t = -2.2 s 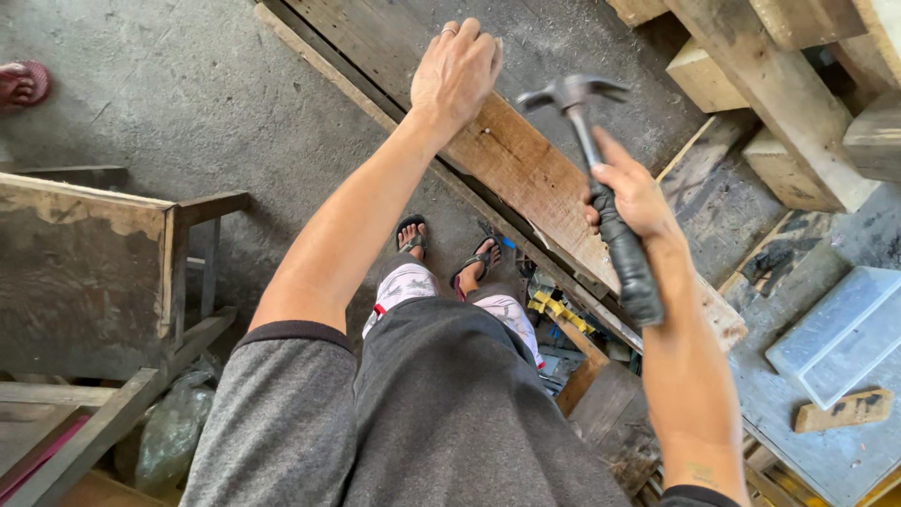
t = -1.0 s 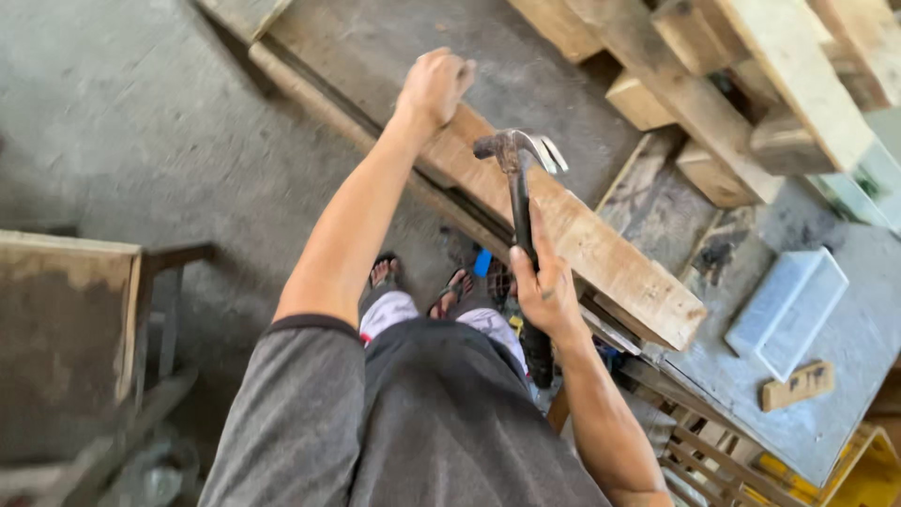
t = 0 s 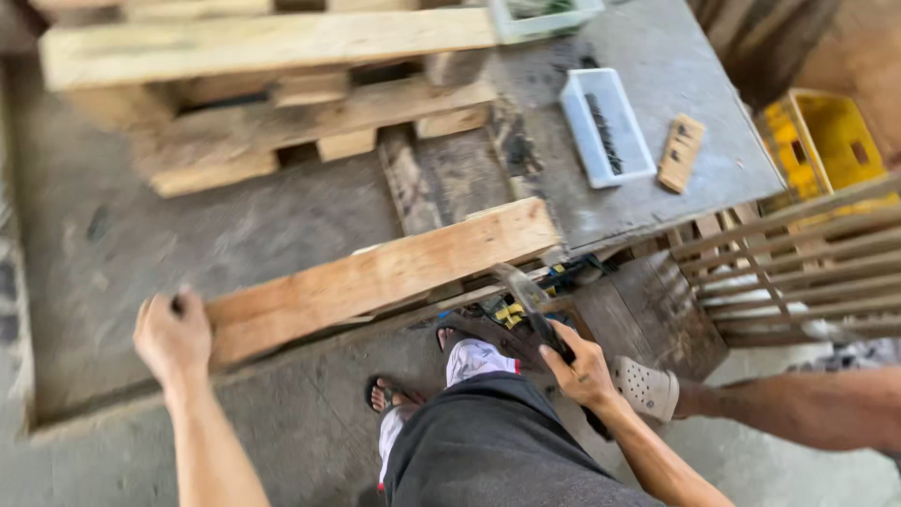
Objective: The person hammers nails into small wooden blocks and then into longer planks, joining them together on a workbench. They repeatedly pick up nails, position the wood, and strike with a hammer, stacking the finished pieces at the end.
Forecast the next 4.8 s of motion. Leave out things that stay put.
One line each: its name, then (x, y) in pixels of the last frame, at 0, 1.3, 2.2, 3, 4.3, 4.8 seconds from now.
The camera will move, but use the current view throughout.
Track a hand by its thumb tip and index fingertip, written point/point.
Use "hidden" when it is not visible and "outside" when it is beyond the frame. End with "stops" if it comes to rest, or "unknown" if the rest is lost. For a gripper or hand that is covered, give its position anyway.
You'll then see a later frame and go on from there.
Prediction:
claw hammer with black handle: (552, 338) (526, 127) stops
reddish plank with attached blocks: (373, 279) (340, 292) (305, 131) (302, 133) (324, 182) (324, 182)
right hand: (544, 344)/(549, 317) (497, 266)/(504, 240) (492, 115)/(501, 94) (498, 59)/(489, 52) outside outside

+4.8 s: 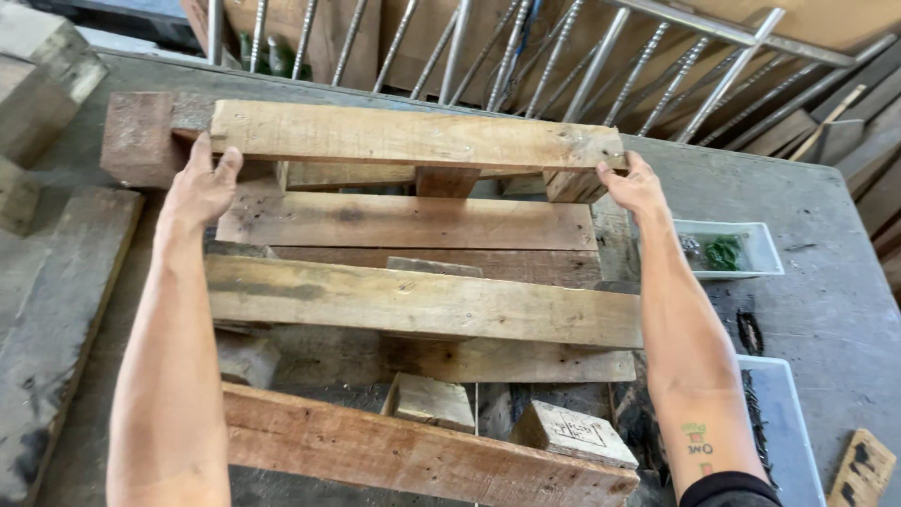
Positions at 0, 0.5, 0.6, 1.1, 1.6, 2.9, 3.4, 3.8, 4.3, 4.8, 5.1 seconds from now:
reddish plank with attached blocks: (420, 452) (420, 452) (420, 452) (420, 452) (420, 452) (391, 442) (422, 256) (412, 247) stops
pale yellowish plank with attached blocks: (420, 303) (420, 303) (420, 303) (420, 303) (418, 299) (404, 178) stops
left hand: (237, 145)/(199, 127) (252, 155)/(191, 125) (257, 156)/(194, 129) (267, 150)/(182, 109) (135, 159)/(94, 132) (185, 415)/(165, 387) (193, 249)/(178, 270) (188, 288)/(151, 266) outside outside outside
right hand: (596, 164)/(614, 152) (587, 130)/(618, 109) (586, 141)/(609, 124) (573, 164)/(626, 132) (646, 311)/(658, 294) (616, 447)/(626, 423) (643, 258)/(682, 231) (627, 271)/(674, 267) outside outside outside

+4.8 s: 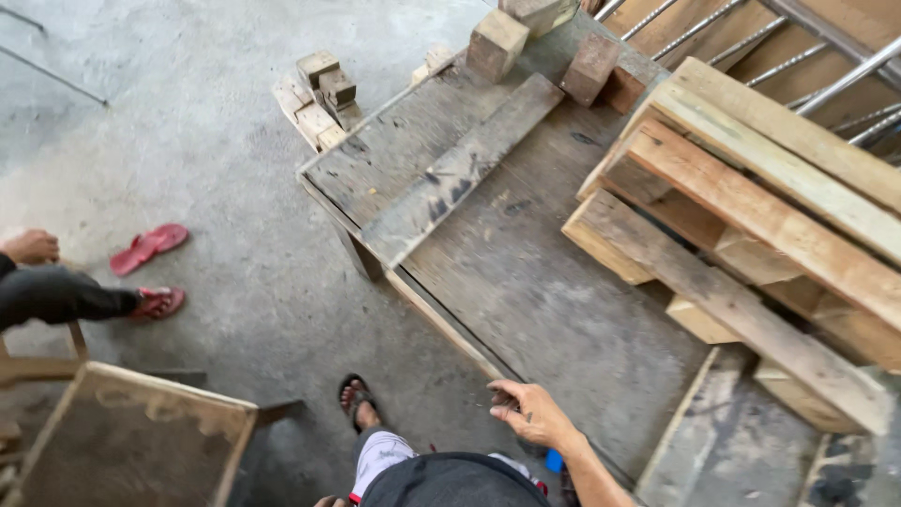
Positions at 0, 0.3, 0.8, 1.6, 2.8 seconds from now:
bunch of three wooden blocks: (514, 28) (514, 28) (514, 28) (514, 28) (444, 97)
left hand: (345, 481)/(333, 477) (245, 386)/(237, 385) (253, 297)/(247, 302) outside (484, 62)/(492, 68)
right hand: (494, 408)/(491, 384) (396, 341)/(399, 320) (378, 215)/(389, 203) (434, 96)/(496, 120) (373, 156)/(421, 190)

